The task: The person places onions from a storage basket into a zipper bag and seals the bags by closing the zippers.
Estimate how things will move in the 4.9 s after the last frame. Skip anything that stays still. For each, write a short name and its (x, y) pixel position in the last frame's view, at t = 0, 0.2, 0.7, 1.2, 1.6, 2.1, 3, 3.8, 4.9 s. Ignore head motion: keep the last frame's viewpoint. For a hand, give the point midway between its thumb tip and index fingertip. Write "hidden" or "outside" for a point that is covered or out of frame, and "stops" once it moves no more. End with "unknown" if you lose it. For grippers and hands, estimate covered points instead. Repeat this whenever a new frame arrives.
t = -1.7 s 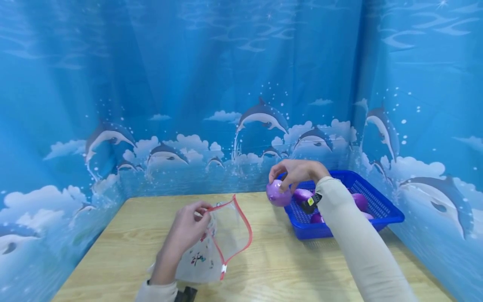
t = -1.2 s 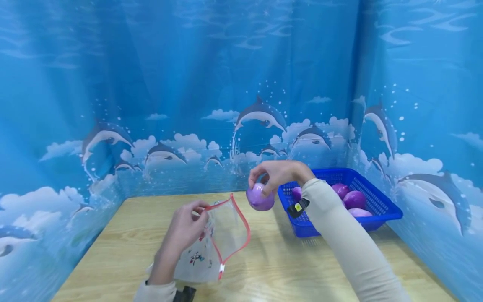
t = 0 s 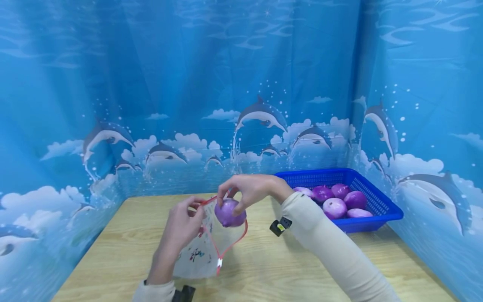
light purple onion: (230, 213) (217, 237) stops
right hand: (226, 212) (224, 210) (243, 197) (270, 188) (284, 185) (292, 186) (297, 190) (295, 195) (292, 191)

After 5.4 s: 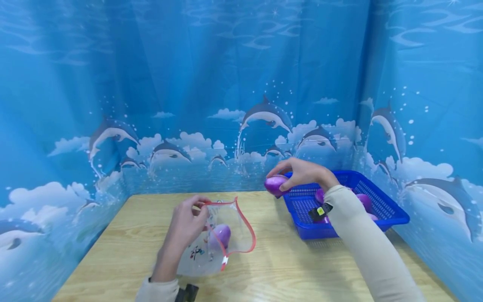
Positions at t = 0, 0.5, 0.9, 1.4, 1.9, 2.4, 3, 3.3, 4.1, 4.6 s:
purple onion with pale patch: (277, 185) (241, 207) (222, 237) stops
right hand: (272, 184) (236, 211) (227, 220) (259, 197) (288, 190) (310, 194) (327, 199) (332, 201) (330, 204) (327, 204)

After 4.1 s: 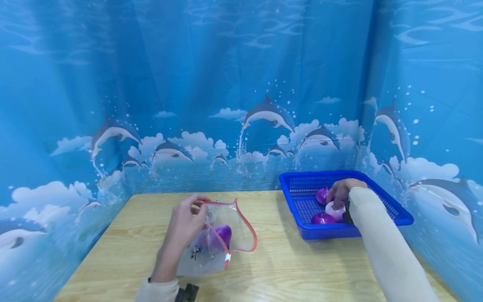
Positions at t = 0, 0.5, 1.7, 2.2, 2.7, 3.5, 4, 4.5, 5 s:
pale pinkish-white onion: (336, 211) (334, 210) (317, 191) (296, 188) (271, 196) (211, 239) stops
right hand: (332, 204) (330, 205) (312, 187) (291, 184) (268, 194) (234, 219) (261, 199) (295, 189) (312, 187)

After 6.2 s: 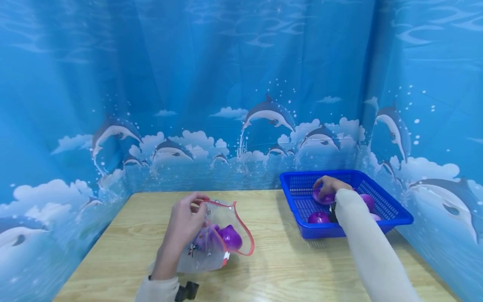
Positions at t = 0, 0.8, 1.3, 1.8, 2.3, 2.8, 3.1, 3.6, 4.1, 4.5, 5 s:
purple onion: (325, 195) (323, 197) (323, 198) (310, 182) (287, 181) (249, 207) (226, 228) (217, 238) stops
right hand: (316, 194) (317, 197) (316, 196) (305, 178) (282, 182) (244, 211) (223, 231) (229, 227) (281, 203) (302, 204) (310, 208)

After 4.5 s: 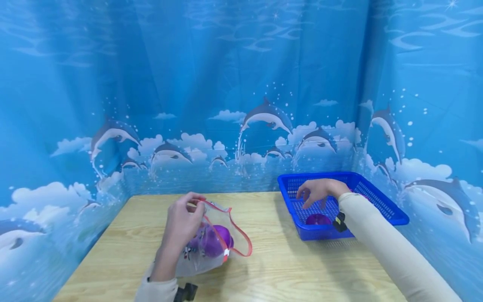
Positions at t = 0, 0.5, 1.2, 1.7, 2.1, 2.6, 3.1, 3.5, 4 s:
dark purple onion: (318, 221) (318, 221) (318, 221) (312, 220) (310, 218) (310, 215) (307, 203) (299, 196) (265, 200)
right hand: (299, 205) (308, 209) (316, 213) (307, 215) (302, 216) (303, 213) (302, 200) (295, 193) (262, 197)

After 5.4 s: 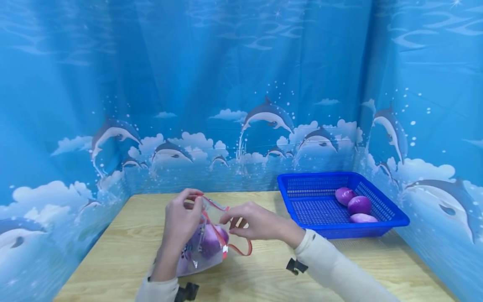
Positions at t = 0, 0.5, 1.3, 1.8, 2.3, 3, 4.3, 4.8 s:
magenta-purple onion: (345, 196) (345, 196) (345, 196) (345, 196) (344, 196) (332, 199) (314, 194) (305, 187)
right hand: (224, 230) (252, 207) (312, 188) (325, 190) (336, 191) (330, 196) (308, 194) (298, 189)

